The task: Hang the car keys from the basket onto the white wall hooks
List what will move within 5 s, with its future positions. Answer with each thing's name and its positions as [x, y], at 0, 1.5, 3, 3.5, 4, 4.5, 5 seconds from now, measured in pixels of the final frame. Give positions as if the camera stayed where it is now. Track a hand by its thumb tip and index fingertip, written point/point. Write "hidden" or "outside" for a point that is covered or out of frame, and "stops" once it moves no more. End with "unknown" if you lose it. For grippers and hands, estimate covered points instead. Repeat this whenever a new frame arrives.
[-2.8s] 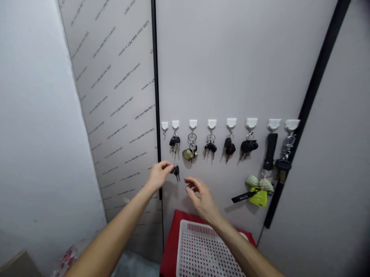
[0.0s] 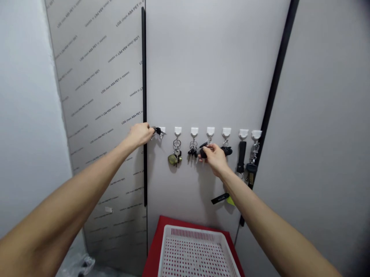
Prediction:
small black key bunch: [155, 131] [187, 251] [213, 257] hidden hidden hidden hidden
black-headed key bunch: [160, 133] [199, 273] [199, 273] hidden hidden hidden hidden
keys with black and red fob: [203, 152] [214, 130] [205, 247] [205, 247] hidden hidden hidden
lanyard keychain with neon green charm: [236, 189] [236, 189] [240, 172] [225, 222] outside [202, 262] [202, 262]
left hand: [151, 131]/[150, 134] [179, 251]/[185, 245] [233, 137]/[230, 142] unknown
right hand: [204, 146]/[205, 148] [221, 121]/[216, 124] [253, 135]/[245, 139] unknown

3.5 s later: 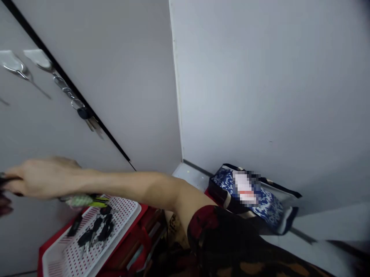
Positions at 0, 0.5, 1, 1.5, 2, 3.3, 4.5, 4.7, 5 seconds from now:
key bunch with brass-colored charm: outside outside outside outside outside outside hidden hidden [48, 274]
lanyard keychain with neon green charm: [76, 192] [103, 236] [79, 249] stops
car key with metal clip: [81, 110] [81, 110] [84, 111] [74, 111] [71, 96] outside [94, 220] [91, 223] hidden

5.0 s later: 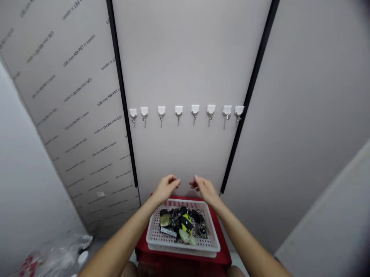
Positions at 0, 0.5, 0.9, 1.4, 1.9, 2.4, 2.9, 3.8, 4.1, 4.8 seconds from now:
car key with metal clip: hidden hidden hidden hidden hidden [197, 202] [197, 205] [196, 211] [203, 205] [217, 241]
left hand: [181, 181]/[180, 188] [185, 150]/[188, 174] [182, 169]/[184, 192] [181, 218]/[182, 211] [180, 219]/[182, 213] [194, 209]/[195, 201] [194, 199]/[198, 203] [195, 205]/[195, 204] [201, 203]/[202, 201] [199, 214]/[202, 212]
right hand: [197, 177]/[193, 188] [203, 153]/[204, 175] [195, 171]/[196, 192] [194, 217]/[192, 211] [196, 218]/[191, 210] [200, 201]/[199, 193] [198, 208]/[196, 199] [197, 205]/[200, 208] [205, 198]/[203, 196] [217, 212]/[211, 206]

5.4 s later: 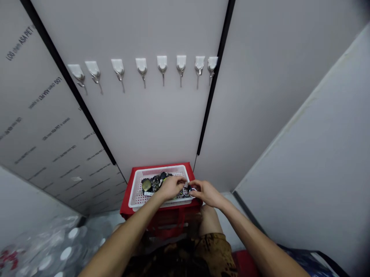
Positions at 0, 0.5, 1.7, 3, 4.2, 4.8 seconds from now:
car key with metal clip: [188, 189] [188, 190] [183, 171] [209, 98] [205, 99] [205, 99]
left hand: [182, 185]/[187, 182] [182, 191]/[187, 187] [184, 161]/[184, 163] [207, 107]/[207, 99] [157, 181]/[158, 176] [159, 174]/[163, 175]
right hand: [191, 193]/[188, 187] [191, 192]/[187, 187] [185, 166]/[181, 165] [210, 82]/[211, 84] [173, 182]/[169, 181] [170, 169]/[166, 168]

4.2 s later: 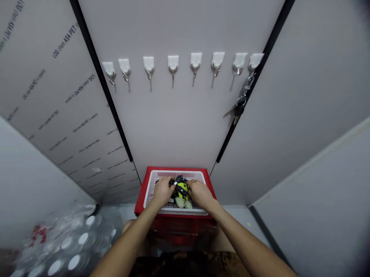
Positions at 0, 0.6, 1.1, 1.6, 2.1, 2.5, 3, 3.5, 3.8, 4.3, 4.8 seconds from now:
black keys on linked rings: hidden [183, 178] [183, 181] [184, 182] [183, 177] [188, 165] [234, 94] [226, 95] [229, 92] stops
left hand: [173, 186]/[175, 180] [178, 180]/[181, 180] [183, 178]/[184, 174] [183, 180]/[186, 177] [182, 171]/[182, 168] [194, 155]/[192, 155] [241, 97]/[245, 83] [216, 117]/[218, 106] [178, 170]/[179, 164] [175, 192]/[174, 189] [165, 179]/[166, 183]
right hand: [191, 190]/[186, 187] [190, 175]/[185, 174] [189, 180]/[185, 178] [189, 177]/[185, 175] [188, 175]/[184, 172] [195, 160]/[190, 162] [251, 72]/[245, 78] [245, 84]/[241, 80] [195, 163]/[190, 160] [181, 192]/[180, 187] [184, 193]/[181, 189]

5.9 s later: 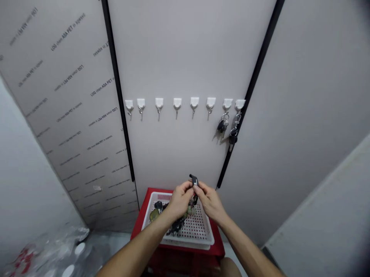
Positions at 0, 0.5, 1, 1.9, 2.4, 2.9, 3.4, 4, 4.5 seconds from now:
lanyard keychain with neon green charm: [192, 202] [207, 175] [213, 160] [202, 158] stops
left hand: [194, 188]/[198, 189] [211, 158]/[214, 162] [214, 134]/[215, 141] [195, 155]/[194, 147] [181, 222]/[185, 215] [173, 214]/[175, 208] [173, 212]/[176, 209] [173, 204]/[175, 197] [172, 203]/[174, 206]
right hand: [195, 188]/[189, 183] [213, 136]/[207, 142] [210, 114]/[211, 121] [213, 128]/[213, 124] [198, 232]/[194, 228] [185, 210]/[182, 201] [181, 211]/[179, 205] [176, 210]/[174, 208] [179, 208]/[177, 209]

